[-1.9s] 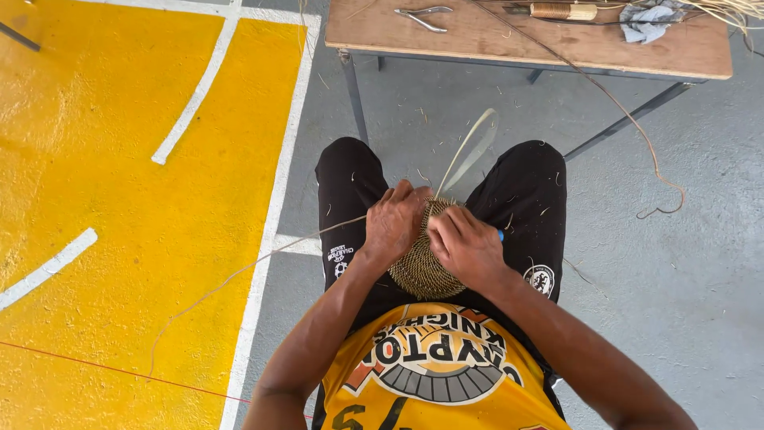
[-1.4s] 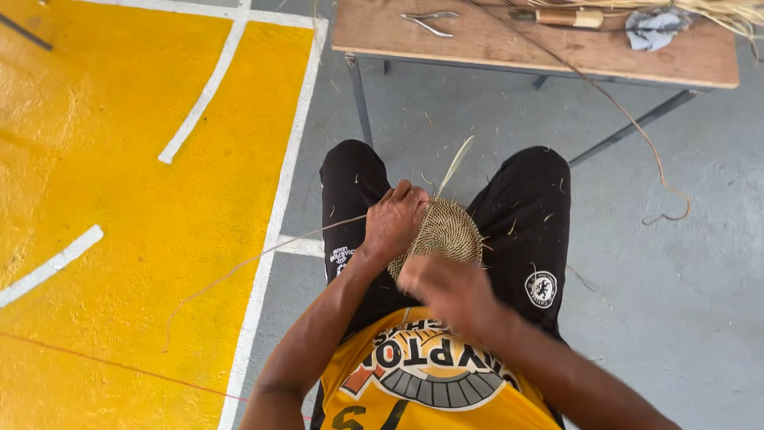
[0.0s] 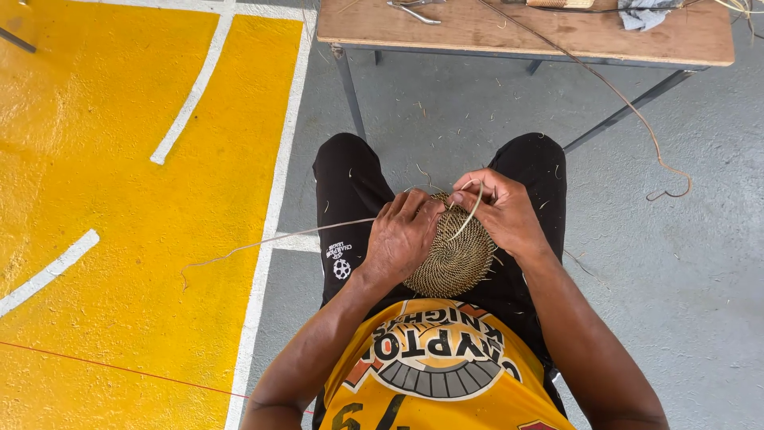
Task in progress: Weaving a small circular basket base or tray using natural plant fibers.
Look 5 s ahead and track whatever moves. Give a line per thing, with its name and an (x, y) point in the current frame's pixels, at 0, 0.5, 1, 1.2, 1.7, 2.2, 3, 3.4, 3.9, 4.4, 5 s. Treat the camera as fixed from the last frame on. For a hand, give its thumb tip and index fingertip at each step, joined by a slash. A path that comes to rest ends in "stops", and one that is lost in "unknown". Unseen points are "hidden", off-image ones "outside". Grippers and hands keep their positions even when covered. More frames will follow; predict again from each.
round woven basket base: (446, 246) (439, 243) (440, 239) (443, 238) (441, 235) (430, 242) (428, 246) (432, 241) (431, 244) stops
pale fiber weaving strip: (474, 209) (465, 185) (444, 199) (421, 211) (433, 223) (491, 209) (522, 201) (512, 187) (508, 188) (516, 170) (512, 147)
left hand: (438, 216)/(435, 205) (435, 208)/(433, 199) (431, 205)/(427, 201) (430, 205)/(423, 202) (428, 199)/(421, 195) (430, 216)/(415, 201) (426, 220)/(398, 215) (428, 213)/(416, 205) (427, 207)/(421, 204) stops
right hand: (458, 195)/(456, 187) (446, 229)/(448, 216) (427, 252)/(425, 232) (421, 264)/(415, 261) (435, 280)/(427, 260) (449, 215)/(454, 209) (449, 217)/(454, 209) (453, 213)/(457, 206) (458, 215)/(461, 205) (440, 237)/(440, 230) (440, 226)/(443, 223)

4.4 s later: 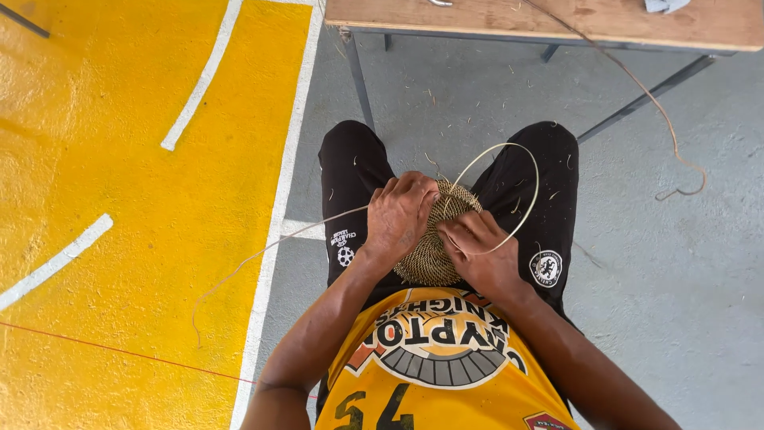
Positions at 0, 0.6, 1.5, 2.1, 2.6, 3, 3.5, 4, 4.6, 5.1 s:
pale fiber weaving strip: (523, 161) (519, 138) (425, 207) (478, 205) (459, 199) (450, 179) (428, 184) (466, 139) (460, 143) (440, 123)
left hand: (434, 194)/(429, 190) (429, 196)/(424, 191) (432, 207)/(429, 192) (432, 214)/(428, 200) (430, 208)/(428, 197) (425, 200)/(424, 192) stops
right hand: (444, 229)/(444, 222) (444, 218)/(447, 215) (446, 185)/(444, 166) (457, 186)/(456, 180) (454, 190)/(456, 164) (430, 228)/(430, 217) (425, 246)/(419, 239) (453, 235)/(448, 219) (445, 199)/(442, 200) (447, 180)/(449, 173)

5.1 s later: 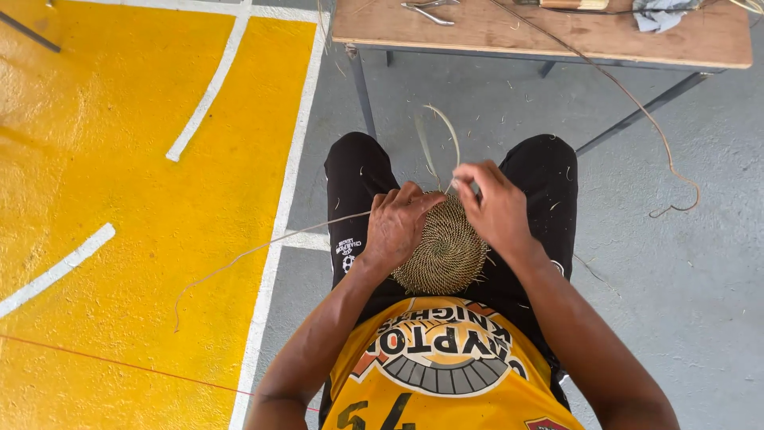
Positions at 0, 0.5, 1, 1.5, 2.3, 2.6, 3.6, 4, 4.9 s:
pale fiber weaving strip: (444, 131) (438, 139) (448, 139) (439, 216) (436, 221) (496, 221) (496, 216) (484, 221) (445, 207)
small blue-handled tool: hidden (508, 221) (512, 224) (503, 274) hidden hidden (503, 247) hidden hidden
left hand: (427, 207)/(443, 198) (427, 205)/(440, 194) (424, 209)/(439, 195) (432, 205)/(445, 196) (443, 217)/(445, 203) (436, 221)/(442, 206) (439, 222)/(442, 206) (439, 222)/(439, 207) (434, 211)/(432, 205)
right hand: (451, 187)/(453, 180) (444, 216)/(449, 211) (444, 214)/(444, 208) (434, 314)/(427, 307) (451, 193)/(446, 183) (460, 200)/(458, 196) (458, 203)/(458, 204) (449, 211)/(450, 209) (438, 252)/(429, 244)

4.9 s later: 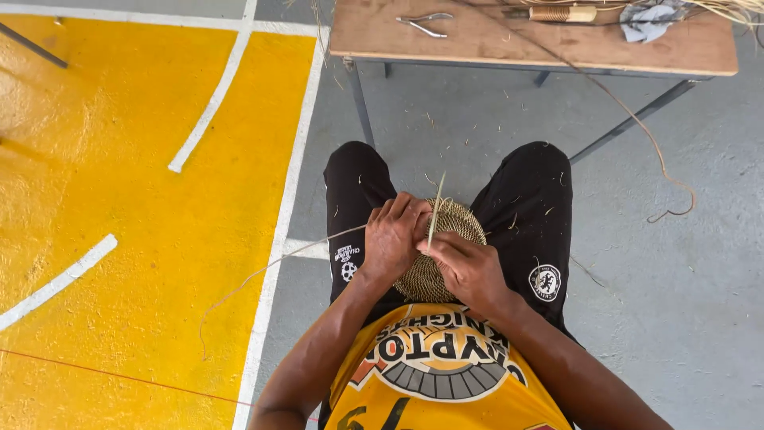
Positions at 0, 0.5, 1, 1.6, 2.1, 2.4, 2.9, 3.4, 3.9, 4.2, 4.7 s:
pale fiber weaving strip: (437, 209) (419, 241) (453, 224) (474, 208) (476, 200) (484, 200) (468, 194) (468, 160) (486, 149) (488, 145) (466, 159)
left hand: (428, 213)/(425, 208) (428, 208)/(421, 204) (437, 221)/(427, 204) (439, 220)/(411, 217) (439, 214)/(412, 219) (434, 212)/(430, 208) (434, 210)/(427, 200) (441, 213)/(440, 205) (439, 211)/(436, 204) (438, 209)/(436, 202) (431, 206)/(427, 204)
right hand: (432, 254)/(422, 246) (427, 288)/(411, 283) (453, 221)/(459, 215) (459, 222)/(461, 215) (462, 217)/(463, 212) (463, 216)/(464, 212) (461, 218)/(463, 209) (460, 219)/(462, 217) (453, 204)/(465, 197) (451, 216)/(454, 210) (440, 229)/(439, 219)

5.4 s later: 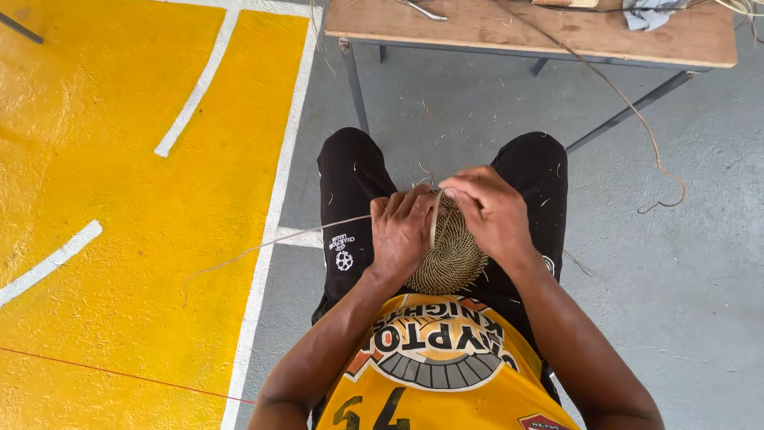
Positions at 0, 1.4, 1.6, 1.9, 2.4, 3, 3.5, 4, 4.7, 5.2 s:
pale fiber weaving strip: (434, 217) (454, 186) (448, 201) (433, 220) (427, 163) (479, 140) (429, 233) (463, 209) (470, 213) (458, 199)
right hand: (454, 188)/(448, 179) (434, 232)/(434, 231) (427, 258)/(423, 231) (427, 265)/(417, 260) (455, 241)/(447, 227) (444, 212)/(445, 203) (432, 220)/(435, 210) (454, 190)/(447, 180) (451, 200)/(449, 196) (455, 200)/(458, 184)

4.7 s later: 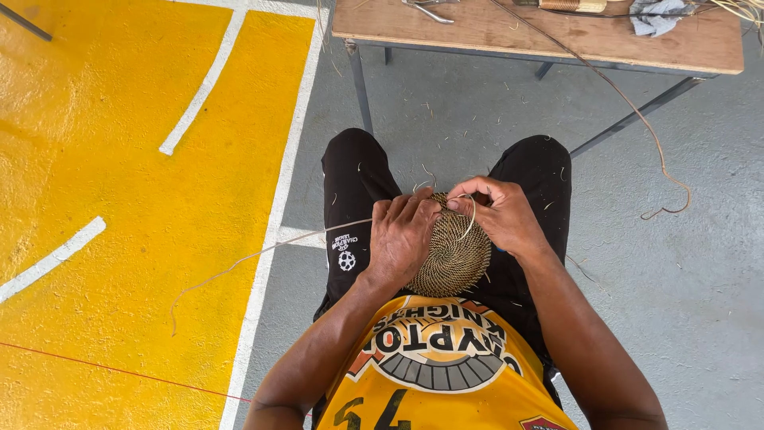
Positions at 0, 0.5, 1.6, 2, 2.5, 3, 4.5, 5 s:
round woven basket base: (446, 245) (445, 242) (445, 240) (433, 235) (438, 244) (442, 244) (437, 241) (435, 241)
pale fiber weaving strip: (472, 215) (460, 201) (422, 233) (435, 201) (465, 235) (469, 228) (463, 188) (469, 177)
left hand: (436, 215)/(432, 206) (435, 211)/(430, 200) (436, 202)/(425, 189) (423, 206)/(431, 182) (442, 220)/(421, 198) (442, 215)/(419, 209) (438, 203)/(438, 198) (434, 201)/(431, 196)
right hand: (453, 203)/(451, 198) (457, 202)/(460, 187) (426, 288)/(419, 285) (488, 218)/(485, 209) (465, 221)/(477, 222) (466, 219)/(477, 217) (445, 234)/(449, 225) (436, 233)/(442, 233)

